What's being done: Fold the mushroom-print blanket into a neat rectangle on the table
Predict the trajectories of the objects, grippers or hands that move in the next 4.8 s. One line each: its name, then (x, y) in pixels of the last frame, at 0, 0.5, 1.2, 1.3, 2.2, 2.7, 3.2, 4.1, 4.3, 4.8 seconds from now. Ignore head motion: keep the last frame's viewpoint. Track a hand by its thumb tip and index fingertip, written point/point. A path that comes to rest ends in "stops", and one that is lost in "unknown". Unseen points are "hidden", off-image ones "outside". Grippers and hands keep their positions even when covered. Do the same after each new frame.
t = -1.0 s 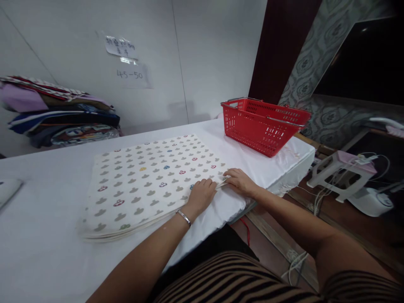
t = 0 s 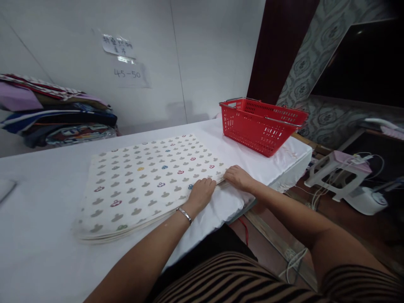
left hand: (211, 187)/(212, 187) (210, 187)/(211, 188) (210, 188)/(212, 188) (209, 188)/(212, 188) (210, 190)/(212, 191) (211, 189)/(210, 191) (211, 190)/(212, 190) (211, 193)/(214, 192) stops
right hand: (225, 179)/(226, 181) (228, 178)/(226, 179) (232, 180)/(230, 182) (233, 181)/(230, 183) (234, 182)/(231, 184) (232, 182)/(232, 183) (234, 179)/(233, 181) (237, 184)/(233, 184) (237, 185)/(232, 185) (234, 173)/(237, 180)

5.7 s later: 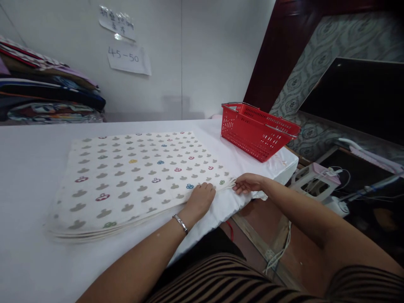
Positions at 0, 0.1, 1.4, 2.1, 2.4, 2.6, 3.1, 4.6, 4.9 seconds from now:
left hand: (209, 195)/(212, 195) (209, 195)/(212, 195) (204, 194)/(209, 194) (188, 200)/(195, 200) (188, 200)/(193, 201) (189, 198)/(193, 199) (190, 197)/(191, 200) (192, 200)/(195, 202) (191, 201)/(194, 203)
right hand: (236, 183)/(233, 188) (235, 184)/(234, 188) (230, 182)/(235, 186) (232, 183)/(229, 184) (220, 189)/(215, 189) (206, 195)/(201, 196) stops

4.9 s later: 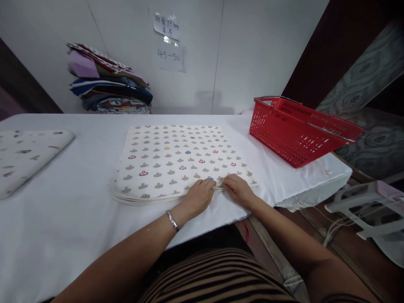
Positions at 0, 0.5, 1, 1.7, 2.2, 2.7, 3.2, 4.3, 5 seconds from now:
left hand: (210, 191)/(213, 194) (210, 191)/(212, 195) (209, 191)/(213, 194) (204, 190)/(204, 192) (204, 189)/(202, 192) (203, 189)/(202, 193) (204, 190)/(203, 193) (198, 190)/(197, 195) (198, 191)/(197, 195)
right hand: (225, 186)/(221, 187) (224, 192)/(220, 191) (220, 189)/(218, 189) (220, 187)/(217, 189) (220, 188)/(217, 189) (215, 188)/(211, 189) (215, 190)/(209, 191) (216, 192)/(209, 190) (209, 191)/(208, 192)

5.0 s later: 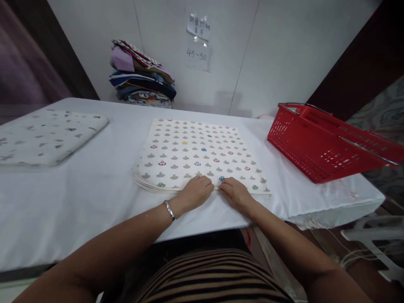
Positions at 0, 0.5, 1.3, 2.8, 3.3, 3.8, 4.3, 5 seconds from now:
left hand: (210, 188)/(209, 192) (209, 187)/(209, 191) (211, 187)/(209, 190) (209, 190)/(208, 194) (208, 190)/(214, 189) (204, 189)/(212, 189) (203, 189)/(214, 190) (220, 188)/(227, 190)
right hand: (221, 189)/(219, 191) (221, 189)/(219, 190) (222, 190)/(219, 190) (221, 191)/(217, 192) (224, 193)/(216, 190) (269, 183)/(265, 185) (267, 184)/(271, 193) (276, 168)/(286, 175)

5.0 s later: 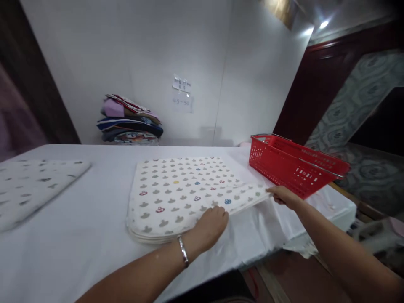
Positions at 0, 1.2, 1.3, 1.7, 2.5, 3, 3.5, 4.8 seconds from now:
white mushroom-print blanket: (186, 189) (199, 194) (199, 195) stops
left hand: (214, 223)/(222, 224) (181, 250)/(185, 247) (168, 252)/(174, 247) (130, 261)/(133, 254) (148, 244)/(143, 258) (145, 249)/(142, 257) (147, 239)/(142, 250) (148, 247)/(143, 256)
right hand: (262, 192)/(272, 198) (222, 228)/(214, 219) (217, 229)/(209, 220) (174, 243)/(169, 240) (161, 249)/(161, 249) (160, 244)/(160, 248) (156, 254)/(156, 258) (156, 245)/(154, 249)

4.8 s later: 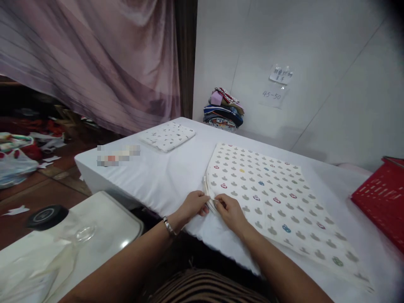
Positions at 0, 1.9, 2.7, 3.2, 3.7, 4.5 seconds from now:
white mushroom-print blanket: (261, 189) (255, 178) stops
left hand: (211, 198)/(207, 201) (233, 217)/(234, 214) (245, 218)/(247, 219) (245, 219)/(247, 221) (246, 218)/(248, 220) (245, 216)/(248, 218)
right hand: (217, 201)/(214, 202) (303, 256)/(291, 243) (298, 245)/(291, 239) (300, 244)/(293, 236) (300, 244)/(293, 238) (304, 246)/(297, 241)

